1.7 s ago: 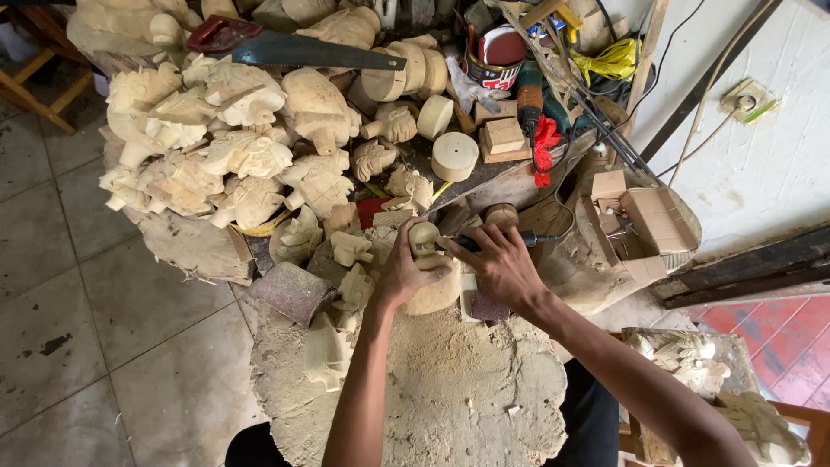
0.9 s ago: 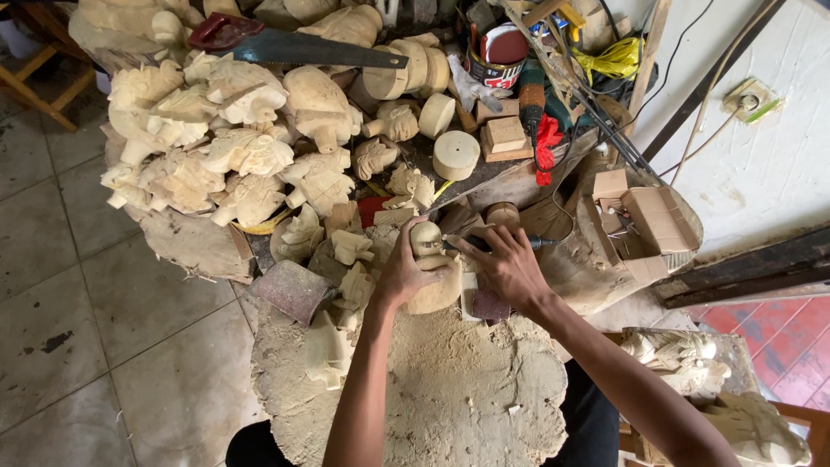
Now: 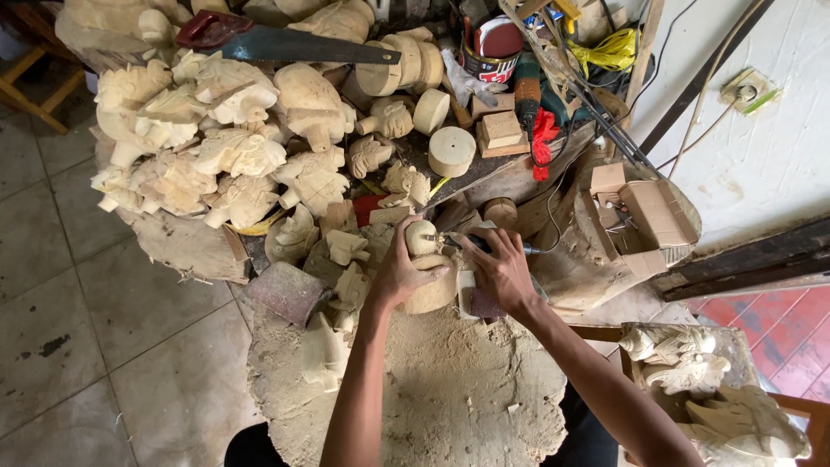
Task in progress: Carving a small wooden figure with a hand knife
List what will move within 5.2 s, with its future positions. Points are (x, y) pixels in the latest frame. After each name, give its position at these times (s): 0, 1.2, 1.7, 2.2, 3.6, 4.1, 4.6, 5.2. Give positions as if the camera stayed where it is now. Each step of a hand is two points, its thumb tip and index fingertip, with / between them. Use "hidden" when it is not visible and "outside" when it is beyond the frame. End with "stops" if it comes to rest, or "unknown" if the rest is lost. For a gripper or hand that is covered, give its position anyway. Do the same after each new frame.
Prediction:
black corded rotary carving tool: (485, 245) (489, 243) (486, 242) (485, 247) (484, 262) (486, 263) (482, 266) (480, 276)
left hand: (446, 270)/(421, 214) (448, 273)/(420, 217) (448, 275)/(419, 220) (449, 273)/(420, 218) (449, 269)/(425, 222) (458, 275)/(427, 234) stops
right hand: (478, 256)/(465, 244) (472, 249)/(455, 237) (468, 253)/(453, 242) (473, 257)/(454, 244) (471, 266)/(459, 247) (479, 263)/(472, 245) (479, 270)/(465, 253) (470, 277)/(460, 266)

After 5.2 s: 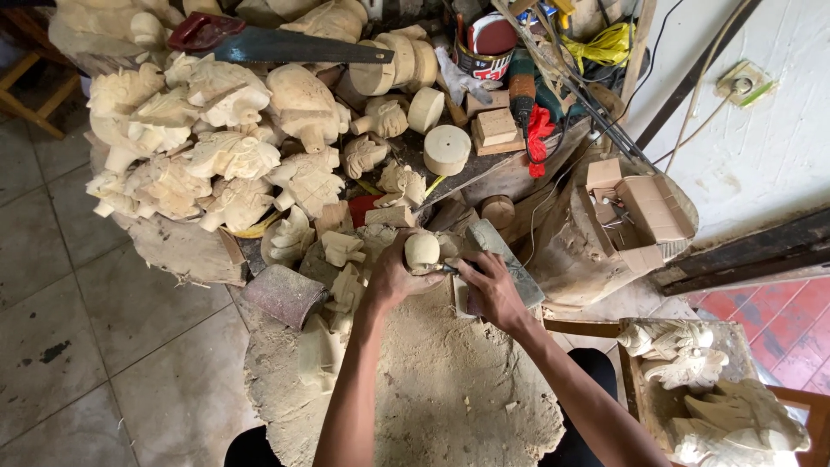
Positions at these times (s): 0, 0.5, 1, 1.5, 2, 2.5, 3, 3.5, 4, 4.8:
black corded rotary carving tool: (475, 275) (476, 267) (480, 265) (479, 262) (472, 262) (474, 253) (467, 257) (463, 256) (462, 255) (476, 250)
left hand: (442, 281)/(423, 235) (437, 281)/(426, 234) (435, 278)/(405, 229) (431, 264)/(407, 230) (426, 248)/(413, 218) (431, 257)/(412, 221) (426, 247)/(401, 210) (428, 260)/(404, 211) (430, 259)/(406, 211) (441, 255)/(415, 209)
right hand: (465, 277)/(455, 266) (470, 271)/(459, 255) (471, 273)/(463, 258) (473, 269)/(464, 248) (462, 263)/(451, 243) (468, 251)/(456, 231) (456, 255)/(446, 239) (448, 257)/(440, 246) (450, 254)/(438, 236) (462, 249)/(450, 237)

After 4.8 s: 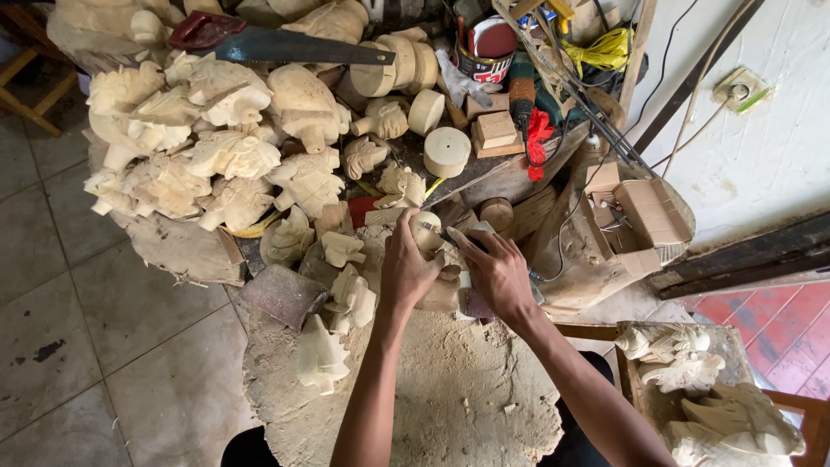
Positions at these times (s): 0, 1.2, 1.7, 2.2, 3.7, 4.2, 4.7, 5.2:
small wooden figure with round head and base: (431, 252) (434, 253) (433, 253) (436, 260) (429, 258) (426, 262) (419, 263) (415, 261)

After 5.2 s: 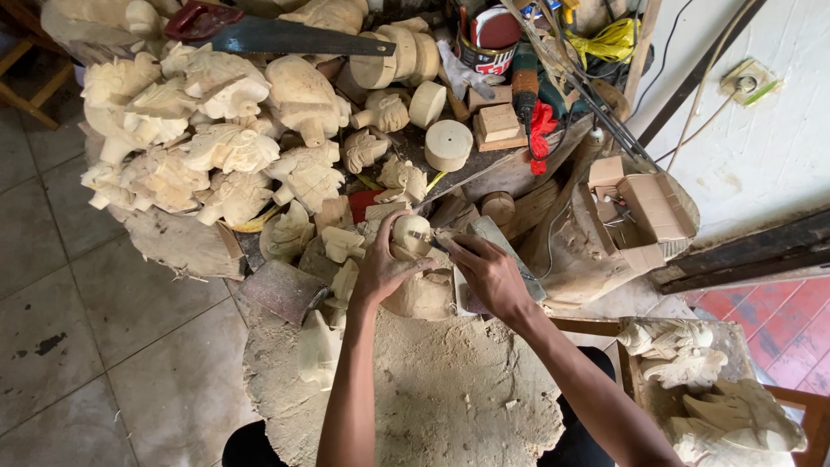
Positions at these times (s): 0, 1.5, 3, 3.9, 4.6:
left hand: (441, 257)/(410, 202) (442, 264)/(399, 213) (439, 265)/(386, 217) stops
right hand: (455, 258)/(446, 248) (455, 256)/(444, 241) (443, 254)/(436, 235) (437, 258)/(429, 237) (450, 257)/(435, 240)

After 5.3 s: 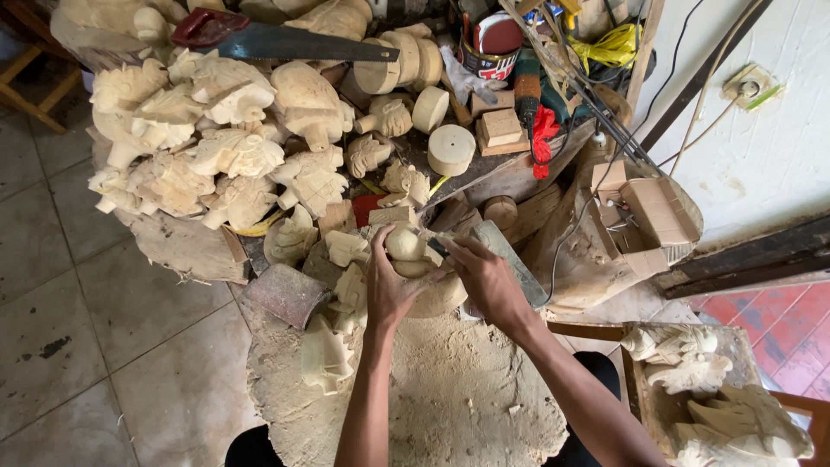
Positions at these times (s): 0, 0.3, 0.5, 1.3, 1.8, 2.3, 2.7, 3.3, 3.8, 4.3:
black corded rotary carving tool: (464, 262) (464, 263) (462, 266) (460, 263) (465, 246) stops
left hand: (446, 272)/(394, 223) (445, 272)/(391, 224) (441, 270)/(389, 222) (442, 270)/(392, 222) (436, 266)/(392, 213) (434, 270)/(394, 214) (432, 272)/(393, 213) (426, 275)/(393, 216) (422, 277)/(393, 219) (417, 276)/(392, 218)

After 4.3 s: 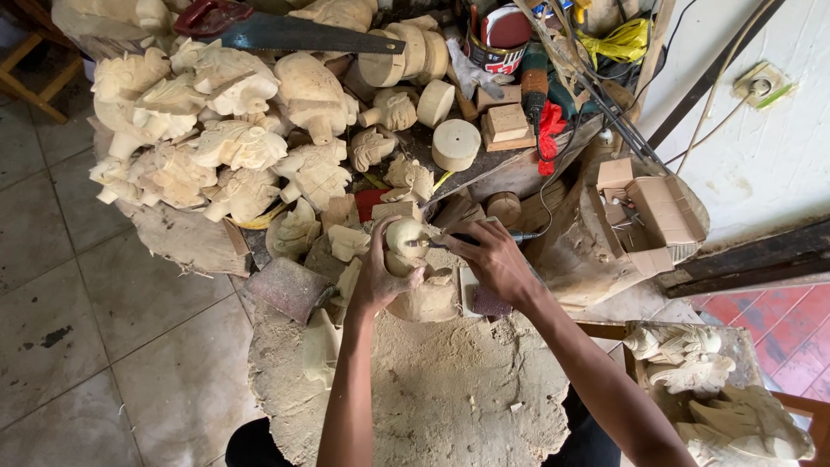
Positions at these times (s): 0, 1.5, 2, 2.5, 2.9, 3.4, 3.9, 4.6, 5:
black corded rotary carving tool: (471, 240) (471, 252) (470, 260) (468, 261) (465, 262) (467, 259) (469, 254) (467, 260) (469, 261)
left hand: (422, 273)/(397, 214) (433, 274)/(402, 213) (440, 269)/(391, 219) (443, 265)/(392, 220) (443, 268)/(393, 218) (446, 271)/(398, 219) stops

